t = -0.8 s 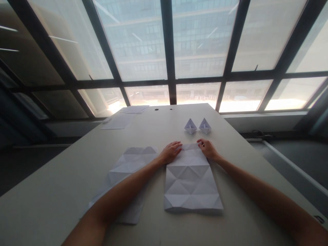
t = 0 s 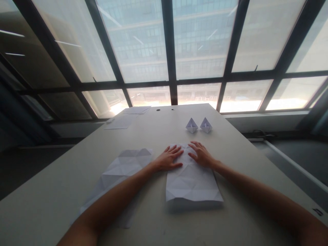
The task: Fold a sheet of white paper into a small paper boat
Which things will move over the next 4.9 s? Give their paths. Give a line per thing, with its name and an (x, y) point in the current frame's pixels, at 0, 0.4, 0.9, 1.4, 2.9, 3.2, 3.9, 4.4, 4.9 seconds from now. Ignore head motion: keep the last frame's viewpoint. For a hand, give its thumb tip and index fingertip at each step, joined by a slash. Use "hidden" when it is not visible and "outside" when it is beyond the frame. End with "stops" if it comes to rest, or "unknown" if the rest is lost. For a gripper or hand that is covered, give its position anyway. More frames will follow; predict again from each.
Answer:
creased white paper sheet: (192, 176) (192, 175) (193, 176) (192, 175) (187, 167) (186, 163) (184, 151) (184, 153) (187, 157)
left hand: (182, 166)/(184, 151) (182, 166)/(184, 151) (183, 165)/(185, 152) (182, 164)/(183, 150) (181, 160)/(183, 152) (176, 156)/(182, 153) (170, 142)/(171, 144) (169, 145)/(172, 142) (183, 162)/(185, 151)
right hand: (190, 153)/(188, 145) (189, 156)/(188, 146) (194, 151)/(195, 144) (193, 152)/(191, 145) (188, 160)/(186, 150) (192, 158)/(186, 153) (194, 145)/(194, 143) (194, 148)/(194, 144) (194, 151)/(192, 142)

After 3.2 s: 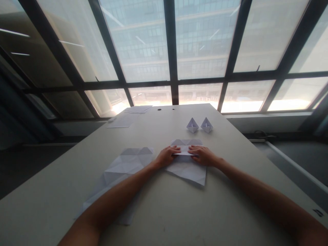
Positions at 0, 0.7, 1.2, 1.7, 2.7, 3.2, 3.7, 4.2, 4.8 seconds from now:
creased white paper sheet: (187, 162) (185, 150) (185, 152) (188, 156) (185, 160) (187, 160) stops
left hand: (177, 155)/(183, 152) (171, 141)/(172, 143) (170, 145)/(173, 141) (184, 161)/(186, 151) stops
right hand: (193, 157)/(187, 153) (195, 144)/(195, 142) (195, 147)/(195, 143) (195, 151)/(193, 141) (186, 162)/(184, 148) (190, 154)/(191, 145) (194, 150)/(193, 147) (197, 146)/(197, 143) (196, 149)/(197, 147)

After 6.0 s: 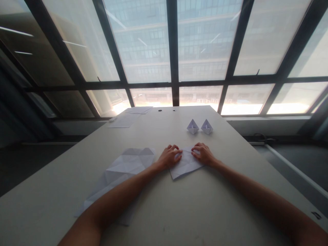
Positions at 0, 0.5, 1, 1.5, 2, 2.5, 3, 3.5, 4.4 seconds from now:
creased white paper sheet: (185, 163) (187, 163) (188, 161) (186, 160) (185, 156) stops
left hand: (181, 156)/(183, 152) (180, 156)/(180, 156) (184, 163)/(185, 150) (183, 163)/(183, 148) (180, 154)/(181, 154) (179, 148)/(180, 148) (179, 153)/(183, 146) (186, 163)/(188, 150) (184, 161)/(182, 148)
right hand: (193, 152)/(192, 151) (195, 151)/(194, 149) (192, 151)/(190, 151) (188, 163)/(186, 149) (191, 154)/(188, 154) (193, 149)/(190, 147) (194, 149)/(191, 145) (188, 158)/(184, 149) (189, 156)/(192, 146)

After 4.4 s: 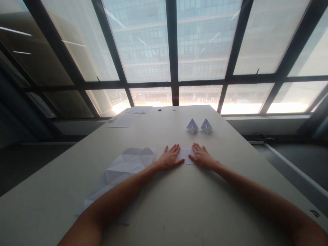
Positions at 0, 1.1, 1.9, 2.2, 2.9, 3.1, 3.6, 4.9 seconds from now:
right hand: (189, 155)/(192, 146) (188, 157)/(187, 148) (188, 160)/(184, 150) (187, 162)/(183, 150) (189, 156)/(188, 147) (191, 154)/(191, 146) (191, 154)/(189, 146) (190, 156)/(186, 148)

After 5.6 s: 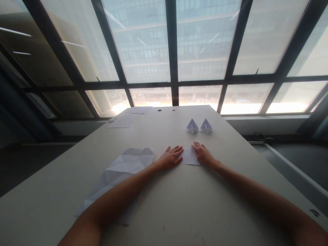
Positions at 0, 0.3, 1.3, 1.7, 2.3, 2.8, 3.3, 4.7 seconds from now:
left hand: (183, 159)/(185, 150) (182, 158)/(185, 149) (185, 161)/(187, 151) (180, 149)/(183, 149) (179, 152)/(182, 149) (182, 158)/(186, 151) (183, 160)/(188, 153) (184, 163)/(188, 152)
right hand: (196, 151)/(191, 146) (189, 158)/(182, 154) (187, 161)/(181, 155) (191, 156)/(187, 156) (195, 148)/(191, 146) (199, 147)/(196, 141) (197, 146)/(194, 145) (188, 157)/(185, 150)

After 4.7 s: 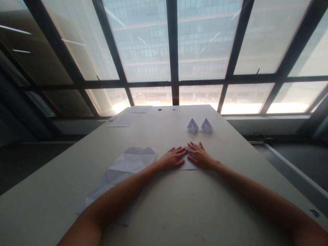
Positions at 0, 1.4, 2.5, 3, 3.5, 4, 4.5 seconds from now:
right hand: (189, 157)/(185, 149) (190, 155)/(187, 148) (195, 138)/(193, 137) (213, 130)/(217, 123) (209, 132)/(210, 129) (206, 131)/(209, 127) (211, 131)/(210, 128)

